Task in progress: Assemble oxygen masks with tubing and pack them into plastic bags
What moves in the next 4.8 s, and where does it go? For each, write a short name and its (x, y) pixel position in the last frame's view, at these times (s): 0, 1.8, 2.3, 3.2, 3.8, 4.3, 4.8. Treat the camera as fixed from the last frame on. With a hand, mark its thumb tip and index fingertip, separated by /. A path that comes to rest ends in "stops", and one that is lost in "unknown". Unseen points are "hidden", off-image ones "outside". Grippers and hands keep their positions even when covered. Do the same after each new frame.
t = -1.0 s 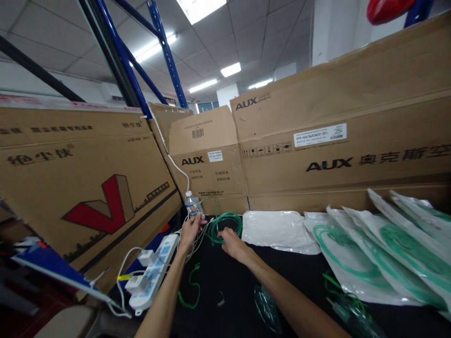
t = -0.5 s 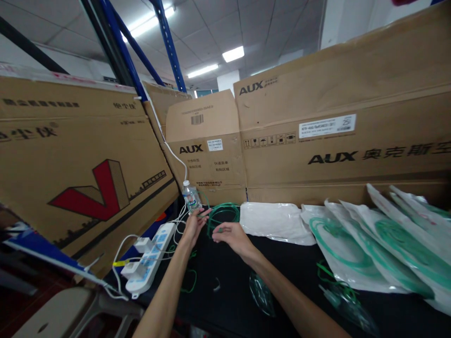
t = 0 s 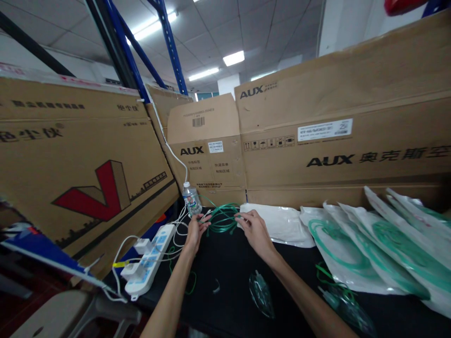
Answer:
clear green oxygen mask with metal nose clip: (348, 310) (348, 310) (348, 310) (348, 310) (348, 310) (331, 312) (327, 312)
left hand: (203, 212)/(204, 212) (226, 237)/(225, 234) (223, 232)/(222, 228) (231, 234)/(230, 228) (231, 236)/(230, 229) (230, 238)/(230, 232) (235, 230)/(234, 223)

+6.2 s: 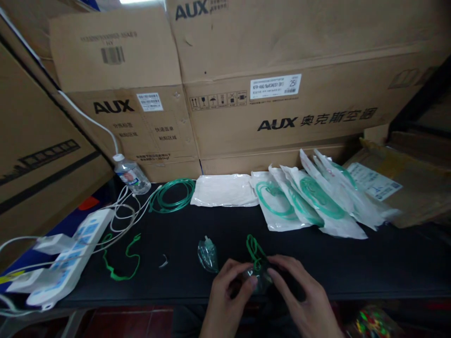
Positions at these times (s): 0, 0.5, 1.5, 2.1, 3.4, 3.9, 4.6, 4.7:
clear green oxygen mask with metal nose clip: (258, 278) (258, 306) (258, 320) (275, 277) (262, 260) (265, 258) (267, 251) (278, 244)
green elastic strap: (254, 252) (250, 253) (248, 260) (244, 242) (259, 251) (250, 241) (244, 246) (243, 247)
left hand: (255, 279)/(258, 271) (262, 283)/(267, 283) (244, 262)/(242, 282) (245, 257)/(245, 262) (254, 244)/(256, 256) (268, 254)/(269, 257) (257, 268)/(265, 276) (255, 271)/(262, 283)
right hand: (270, 272)/(268, 264) (260, 284)/(266, 291) (264, 323)/(259, 331) (284, 267)/(276, 275) (273, 265)/(267, 257) (277, 266)/(271, 260) (282, 254)/(275, 250) (289, 249)/(284, 247)

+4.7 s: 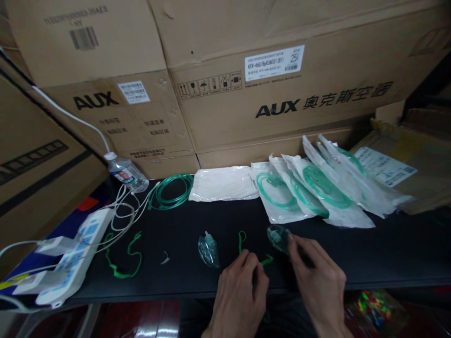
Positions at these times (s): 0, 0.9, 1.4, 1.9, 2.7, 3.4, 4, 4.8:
clear green oxygen mask with metal nose clip: (280, 238) (275, 244) (276, 246) (276, 248) (262, 250) (265, 255) (269, 262) (263, 243)
green elastic strap: (243, 242) (235, 244) (150, 235) (136, 254) stops
left hand: (255, 266)/(263, 278) (239, 269)/(248, 258) (149, 230)/(151, 227) (118, 249)/(109, 243) (173, 266)/(178, 252) (253, 268)/(248, 243) (269, 268)/(264, 243) (210, 256)/(209, 237)

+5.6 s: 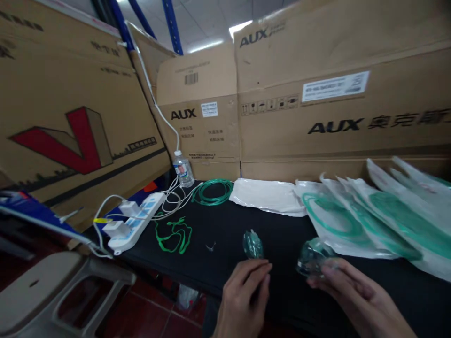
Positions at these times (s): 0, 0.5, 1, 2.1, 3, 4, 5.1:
clear green oxygen mask with metal nose clip: (315, 259) (311, 256) (307, 254) (319, 263) (317, 272) (314, 271) (310, 272)
left hand: (261, 278)/(273, 268) (198, 247)/(196, 232) (244, 264)/(247, 254) (308, 269)/(298, 250) (304, 269)/(305, 269) (298, 263)/(307, 265) (293, 266)/(290, 260)

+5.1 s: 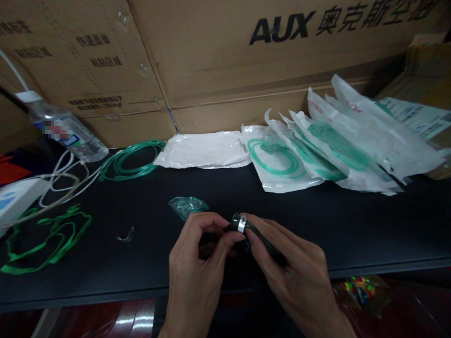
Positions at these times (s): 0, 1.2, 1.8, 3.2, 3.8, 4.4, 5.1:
left hand: (232, 231)/(227, 226) (235, 236)/(242, 221) (230, 231)/(234, 221) (226, 234)/(234, 229) (230, 236)/(227, 222) (234, 244)/(232, 220) (237, 244)/(235, 222)
right hand: (253, 239)/(238, 223) (253, 239)/(236, 232) (246, 245)/(241, 231) (242, 240)/(233, 221) (250, 236)/(238, 227) (251, 240)/(234, 228) (252, 241)/(236, 233)

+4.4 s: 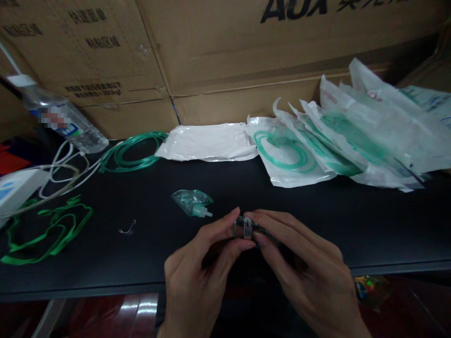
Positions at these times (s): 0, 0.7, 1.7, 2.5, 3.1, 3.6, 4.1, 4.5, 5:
clear green oxygen mask with metal nose clip: (252, 229) (251, 232) (262, 234) (259, 239) (256, 238) (258, 238) (241, 225) (237, 230) (239, 231)
left hand: (242, 240)/(240, 215) (245, 239)/(244, 216) (242, 232)/(249, 216) (233, 225)/(238, 218) (235, 241)/(242, 215) (236, 245)/(242, 219) (221, 238)/(221, 209) (218, 251)/(222, 227) (226, 264)/(234, 239)
right hand: (260, 235)/(244, 223) (262, 237)/(246, 228) (258, 228)/(248, 222) (252, 233)/(245, 222) (246, 256)/(236, 218) (248, 248)/(242, 228) (241, 234)/(234, 208) (247, 261)/(234, 256) (236, 270)/(219, 280)

